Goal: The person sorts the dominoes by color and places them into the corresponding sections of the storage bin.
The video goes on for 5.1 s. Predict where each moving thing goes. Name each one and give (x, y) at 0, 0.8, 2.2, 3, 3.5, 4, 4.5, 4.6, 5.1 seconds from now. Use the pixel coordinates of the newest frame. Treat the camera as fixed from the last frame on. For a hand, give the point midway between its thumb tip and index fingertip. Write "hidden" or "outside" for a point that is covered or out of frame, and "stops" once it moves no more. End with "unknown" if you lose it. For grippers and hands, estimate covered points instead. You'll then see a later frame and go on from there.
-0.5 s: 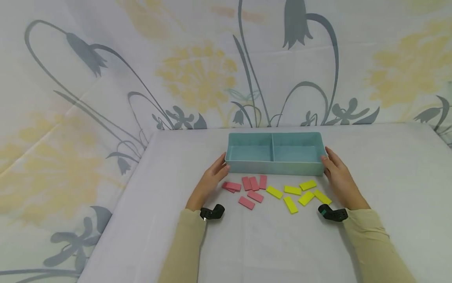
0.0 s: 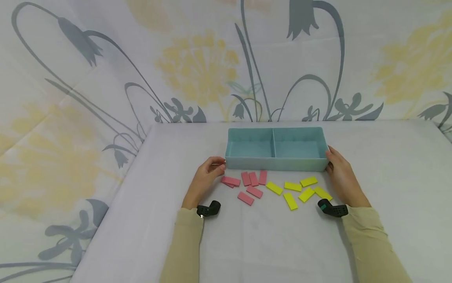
pink domino: (232, 181) (233, 182) (215, 157) (217, 147) (227, 147) (230, 147) (233, 145) (234, 145) (232, 152)
left hand: (228, 164) (234, 182) (217, 160) (218, 148) (226, 148) (230, 148) (233, 148) stops

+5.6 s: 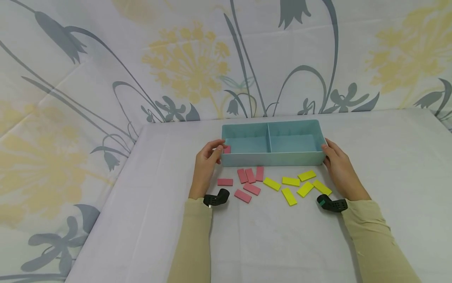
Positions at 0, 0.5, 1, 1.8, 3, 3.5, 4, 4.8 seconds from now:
pink domino: (225, 182) (225, 182) (225, 182) (225, 182) (233, 181) (234, 180) (234, 178) (236, 176)
left hand: (224, 144) (217, 148) (220, 153) (226, 164) (232, 174) (234, 179) stops

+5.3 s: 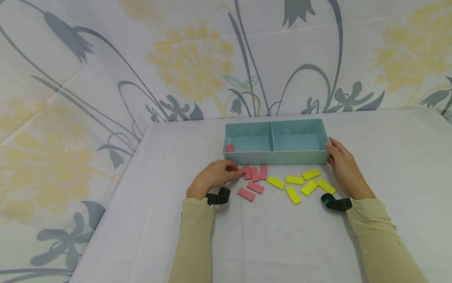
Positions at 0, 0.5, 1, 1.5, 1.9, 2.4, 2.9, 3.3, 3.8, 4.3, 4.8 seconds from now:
pink domino: (239, 171) (239, 169) (240, 163) (240, 160) (236, 157) (235, 152) (233, 150) (235, 150) (237, 148) (238, 149) (237, 145)
left hand: (241, 173) (241, 170) (242, 165) (243, 161) (237, 158) (236, 152) (235, 151) (237, 153) (240, 150) (237, 150) (237, 149)

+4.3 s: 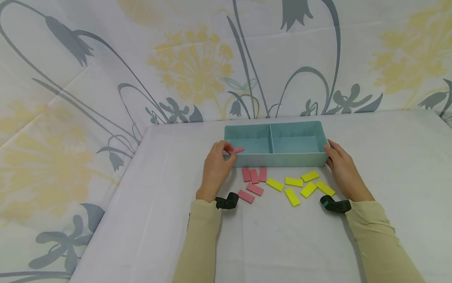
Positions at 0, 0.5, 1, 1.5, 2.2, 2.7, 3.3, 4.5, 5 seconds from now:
left hand: (236, 152) (236, 151) (241, 152) (235, 150) (238, 151) (246, 158) (249, 165) (251, 174) (248, 175)

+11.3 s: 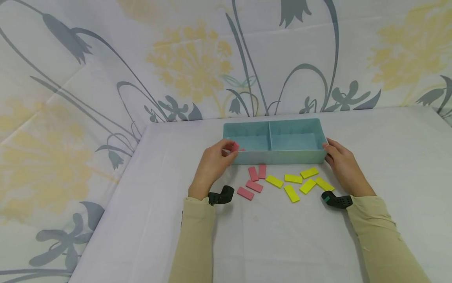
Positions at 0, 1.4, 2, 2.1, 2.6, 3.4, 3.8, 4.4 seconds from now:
pink domino: (235, 148) (232, 140) (231, 139) (231, 139) (235, 142) (235, 147) (235, 148) (239, 150)
left hand: (239, 149) (235, 143) (232, 142) (233, 145) (239, 146) (239, 146) (233, 147) (238, 149)

